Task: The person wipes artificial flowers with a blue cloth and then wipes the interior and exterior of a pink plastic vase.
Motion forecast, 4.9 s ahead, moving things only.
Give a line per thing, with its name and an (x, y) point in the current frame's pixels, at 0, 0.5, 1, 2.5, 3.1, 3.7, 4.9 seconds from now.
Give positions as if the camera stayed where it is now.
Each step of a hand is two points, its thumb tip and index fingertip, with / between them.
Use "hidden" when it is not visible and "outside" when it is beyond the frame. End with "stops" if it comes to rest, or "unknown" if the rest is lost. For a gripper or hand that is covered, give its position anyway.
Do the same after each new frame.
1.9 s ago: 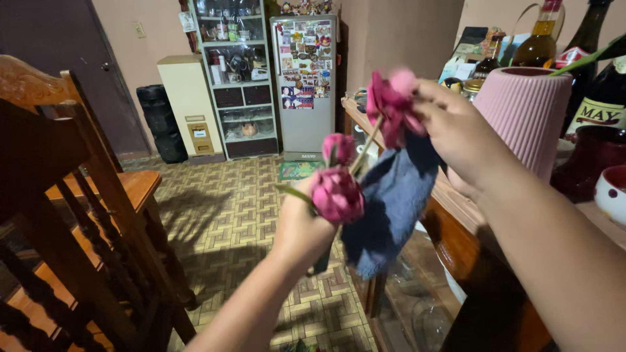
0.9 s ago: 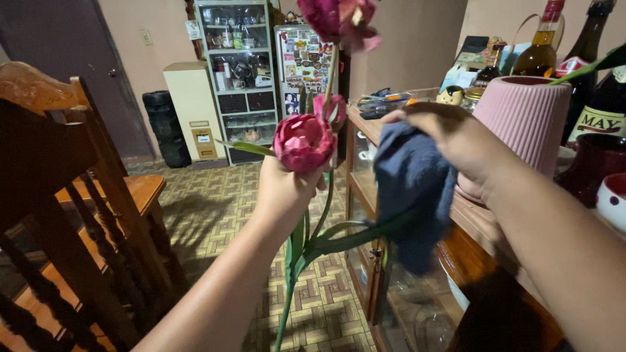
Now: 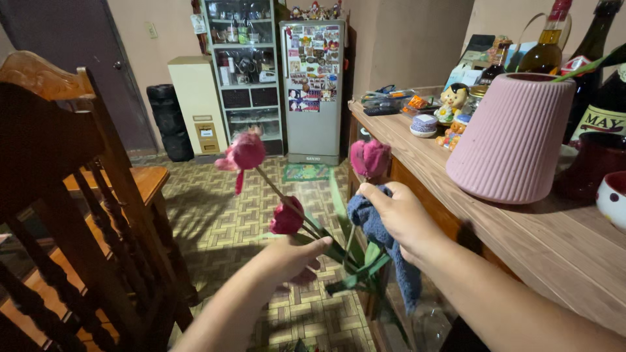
magenta artificial tulip bunch: (333, 240) (312, 246) (322, 230) (337, 228) (331, 227) (330, 230) (296, 211)
blue cloth: (386, 235) (385, 248) (380, 236) (409, 215) (421, 214) (420, 212) (385, 266)
left hand: (331, 240)/(315, 257) (346, 197)/(351, 206) (359, 199)/(362, 187) (349, 181)/(359, 186) (348, 187)/(352, 196) (344, 189)/(354, 188) (266, 119)/(289, 131)
right hand: (364, 186)/(359, 203) (386, 179)/(378, 174) (362, 147)/(357, 147) (374, 140)/(367, 139) (374, 147)/(362, 148) (376, 147)/(368, 148) (387, 214)/(370, 218)

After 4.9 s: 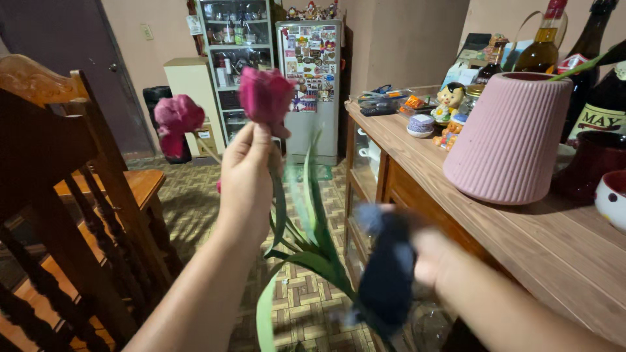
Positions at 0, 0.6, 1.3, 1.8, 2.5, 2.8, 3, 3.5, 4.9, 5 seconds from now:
magenta artificial tulip bunch: (293, 215) (345, 150) (352, 149) (317, 159) (335, 139) (334, 137) (315, 138) (377, 95) (409, 90) (408, 89)
blue cloth: (384, 269) (370, 282) (368, 266) (392, 198) (328, 193) (406, 219) (387, 246) (421, 235) (415, 148) (412, 148)
left hand: (262, 122)/(286, 134) (262, 167)/(275, 180) (350, 190)/(347, 210) (318, 185)/(327, 203) (328, 187)/(333, 211) (332, 181)/(341, 199) (328, 158)/(335, 176) (384, 110)/(394, 130) (388, 128)/(389, 132) (386, 126)/(385, 131)
right hand: (386, 216)/(369, 220) (341, 182)/(338, 194) (363, 164)/(357, 183) (412, 152)/(410, 141) (358, 191)/(341, 170) (419, 162)/(414, 159) (357, 196)/(352, 213) (380, 183)/(373, 189) (399, 128)/(397, 132) (398, 127)/(396, 132)

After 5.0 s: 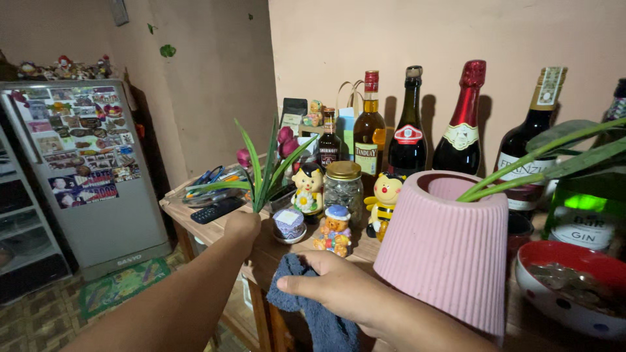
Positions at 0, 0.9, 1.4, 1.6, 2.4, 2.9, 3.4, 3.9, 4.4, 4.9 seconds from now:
magenta artificial tulip bunch: (269, 174) (291, 211) stops
blue cloth: (315, 313) outside outside outside outside hidden hidden hidden outside outside
orange-red artificial tulip stems: (543, 161) outside (488, 105) (376, 54) (8, 314) outside hidden outside outside outside
left hand: (253, 219)/(253, 222) (536, 203)/(497, 184) (462, 168)/(448, 160) (397, 79)/(374, 78) outside outside unknown
right hand: (281, 284)/(278, 282) outside/(302, 346) outside outside outside unknown

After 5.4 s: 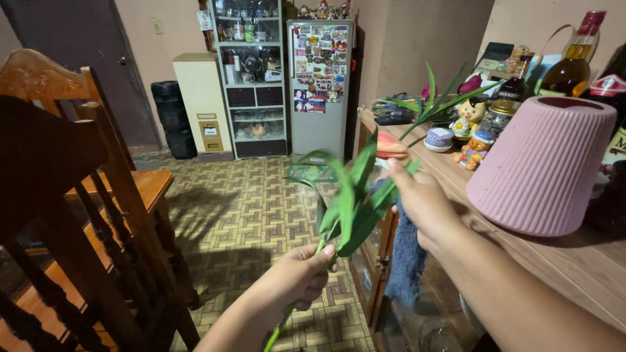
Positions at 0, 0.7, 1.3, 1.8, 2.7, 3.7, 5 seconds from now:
blue cloth: (406, 254) (360, 268) (367, 255) (389, 251) (327, 207) (436, 234) (388, 301)
orange-red artificial tulip stems: (342, 225) (323, 195) (319, 201) (300, 211) (352, 161) (355, 247) (324, 195)
left hand: (332, 250)/(325, 270) (315, 217)/(321, 236) (313, 220)/(317, 241) (293, 227)/(299, 247) (334, 263)/(334, 277) (334, 234)/(353, 286) (330, 227)/(329, 218)
right hand: (397, 159)/(384, 183) (335, 201)/(342, 187) (327, 185)/(339, 177) (372, 155)/(377, 154) (294, 201)/(310, 190) (399, 130)/(405, 119) (337, 199)/(343, 201)

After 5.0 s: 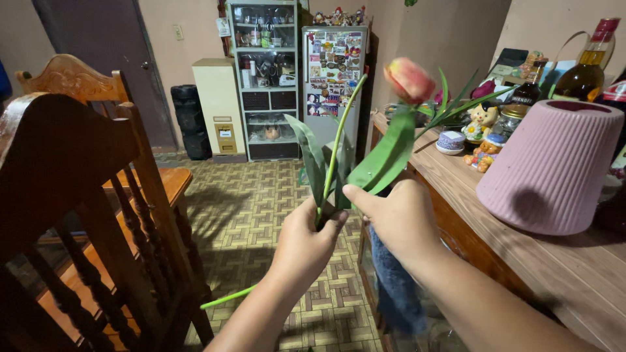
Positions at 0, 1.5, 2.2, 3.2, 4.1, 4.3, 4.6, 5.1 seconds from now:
blue cloth: (396, 284) (423, 178) (395, 135) (435, 151) (471, 240) (453, 131) (401, 241) (501, 314)
orange-red artificial tulip stems: (337, 186) (315, 180) (325, 183) (290, 170) (280, 184) (294, 170) (360, 172) (416, 138)
left hand: (343, 216)/(341, 208) (310, 182)/(329, 196) (318, 185)/(328, 209) (271, 185)/(263, 213) (277, 184)/(279, 209) (298, 182)/(299, 202) (359, 186)/(361, 207) (421, 143)/(430, 155)
right hand: (350, 189)/(355, 192) (423, 128)/(428, 106) (370, 163)/(389, 119) (459, 92)/(449, 81) (444, 144)/(437, 147) (501, 71)/(491, 71) (404, 133)/(390, 131) (439, 254)/(459, 256)

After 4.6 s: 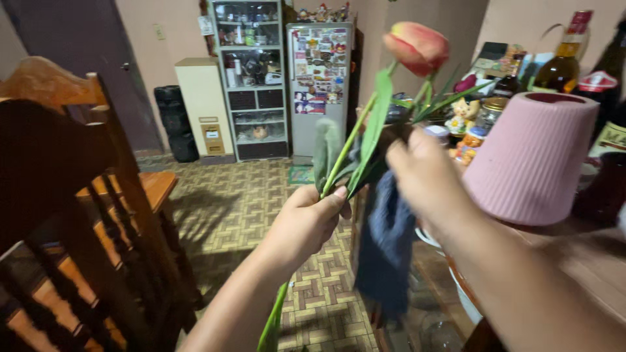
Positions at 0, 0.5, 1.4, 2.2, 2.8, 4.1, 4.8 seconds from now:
blue cloth: (384, 244) (483, 312) outside outside outside (361, 273) (350, 275)
orange-red artificial tulip stems: (342, 176) (398, 140) outside (498, 195) (499, 206) stops
pink ribbed plastic vase: (533, 159) (533, 159) (539, 163) (383, 228) (383, 244) (400, 229) (328, 201)
left hand: (342, 190)/(344, 211) (402, 145)/(410, 157) (552, 133)/(555, 91) (383, 203)/(368, 180) (390, 219)/(387, 195) (317, 187)/(315, 199) (331, 191)/(322, 204)
right hand: (384, 136)/(370, 134) (423, 255)/(442, 255) outside (562, 258)/(577, 250) (615, 185)/(624, 181) (330, 199)/(327, 178) (357, 221)/(355, 190)

